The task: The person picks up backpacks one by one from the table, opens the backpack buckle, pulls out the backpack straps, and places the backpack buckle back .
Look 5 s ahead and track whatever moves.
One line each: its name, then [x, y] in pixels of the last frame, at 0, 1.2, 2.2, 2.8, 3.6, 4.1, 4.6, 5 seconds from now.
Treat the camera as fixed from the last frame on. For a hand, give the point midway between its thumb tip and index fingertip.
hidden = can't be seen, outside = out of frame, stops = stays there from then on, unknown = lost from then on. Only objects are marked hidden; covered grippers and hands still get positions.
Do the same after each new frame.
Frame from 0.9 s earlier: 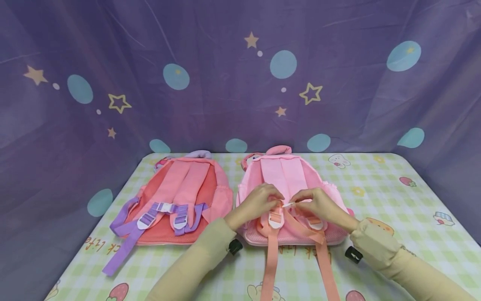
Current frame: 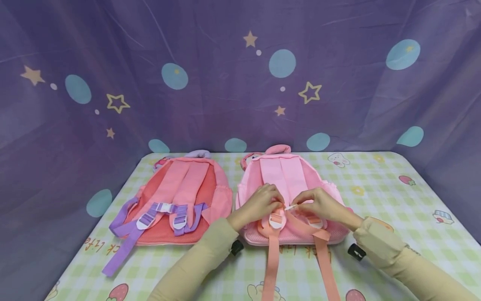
left hand: [277, 204] [284, 211] [283, 211] [280, 208] [288, 214] [288, 215] [285, 212] [281, 207]
right hand: [288, 207] [295, 213] stops

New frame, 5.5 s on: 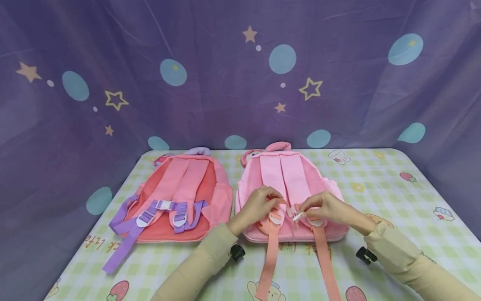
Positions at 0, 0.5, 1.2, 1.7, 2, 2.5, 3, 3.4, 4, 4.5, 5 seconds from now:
light pink backpack with peach straps: [289, 195] [289, 195] [289, 195] [289, 195] [289, 195] [289, 195] [289, 195] [289, 195] [289, 195] [294, 194] [308, 193]
left hand: [277, 199] [274, 197] [273, 199] [274, 203] [275, 204] [276, 207] [269, 215] [262, 225] [259, 227] [266, 228] [280, 225]
right hand: [296, 214] [296, 217] [296, 222] [297, 225] [297, 225] [303, 219] [312, 213] [314, 215] [315, 222] [320, 222] [335, 222]

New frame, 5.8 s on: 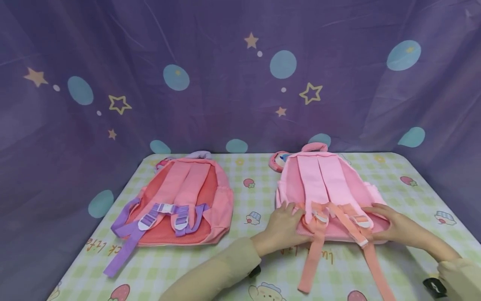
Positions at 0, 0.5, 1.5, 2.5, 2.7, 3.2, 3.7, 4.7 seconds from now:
light pink backpack with peach straps: [330, 196] [342, 195] [372, 193] [380, 193] stops
left hand: [304, 225] [317, 225] [348, 224] [357, 223] [351, 223] [329, 222] [300, 220] [241, 214]
right hand: [359, 223] [373, 222] [405, 220] [411, 217] [411, 217] [389, 204] [341, 203] [278, 208]

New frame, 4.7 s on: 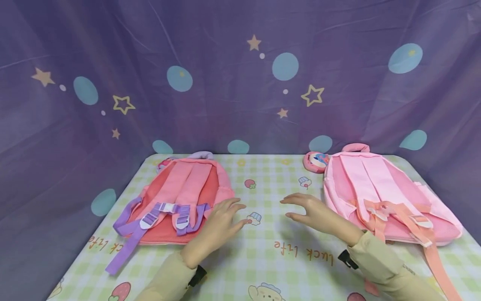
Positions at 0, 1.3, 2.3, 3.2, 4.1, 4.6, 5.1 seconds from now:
coral backpack with purple straps: [183, 200] [183, 200] [183, 200] [193, 201] [210, 202] [223, 201] [235, 201]
left hand: [241, 214] [171, 216] [138, 222] [149, 226] [168, 226] [180, 227] [195, 228]
right hand: [279, 208] [221, 223] [204, 229] [215, 233] [235, 235] [248, 235] [264, 236]

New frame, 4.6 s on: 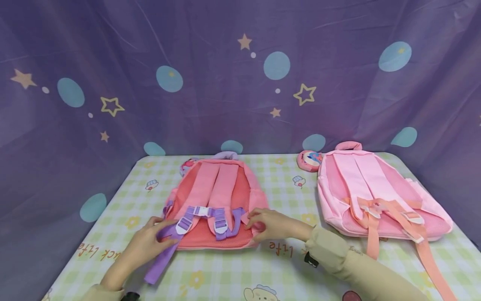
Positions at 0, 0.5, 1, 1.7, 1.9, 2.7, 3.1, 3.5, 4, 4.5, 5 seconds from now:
coral backpack with purple straps: [216, 203] [229, 203] [242, 202] [254, 202] [256, 202] [263, 201] stops
left hand: [173, 231] [189, 231] [200, 232] [214, 232] [216, 233] [226, 234] [222, 231] [230, 219] [240, 212] [245, 210] [246, 209]
right hand: [243, 237] [258, 237] [272, 237] [288, 237] [289, 238] [299, 237] [298, 234] [285, 223] [267, 214] [257, 211] [254, 210]

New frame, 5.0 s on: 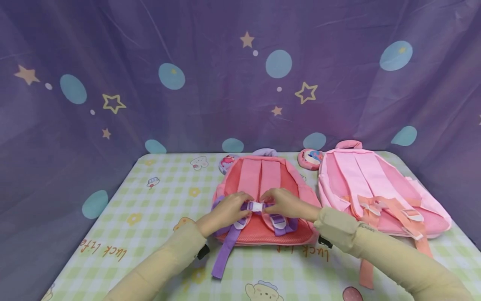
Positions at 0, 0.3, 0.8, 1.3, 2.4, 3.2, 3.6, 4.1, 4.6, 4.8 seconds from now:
left hand: [247, 206] [247, 207] [247, 207] [247, 206] [249, 206] [247, 207] [245, 206] [243, 203] [240, 200] [239, 198]
right hand: [255, 207] [254, 208] [254, 209] [253, 208] [253, 208] [257, 209] [261, 207] [264, 207] [264, 211] [264, 212]

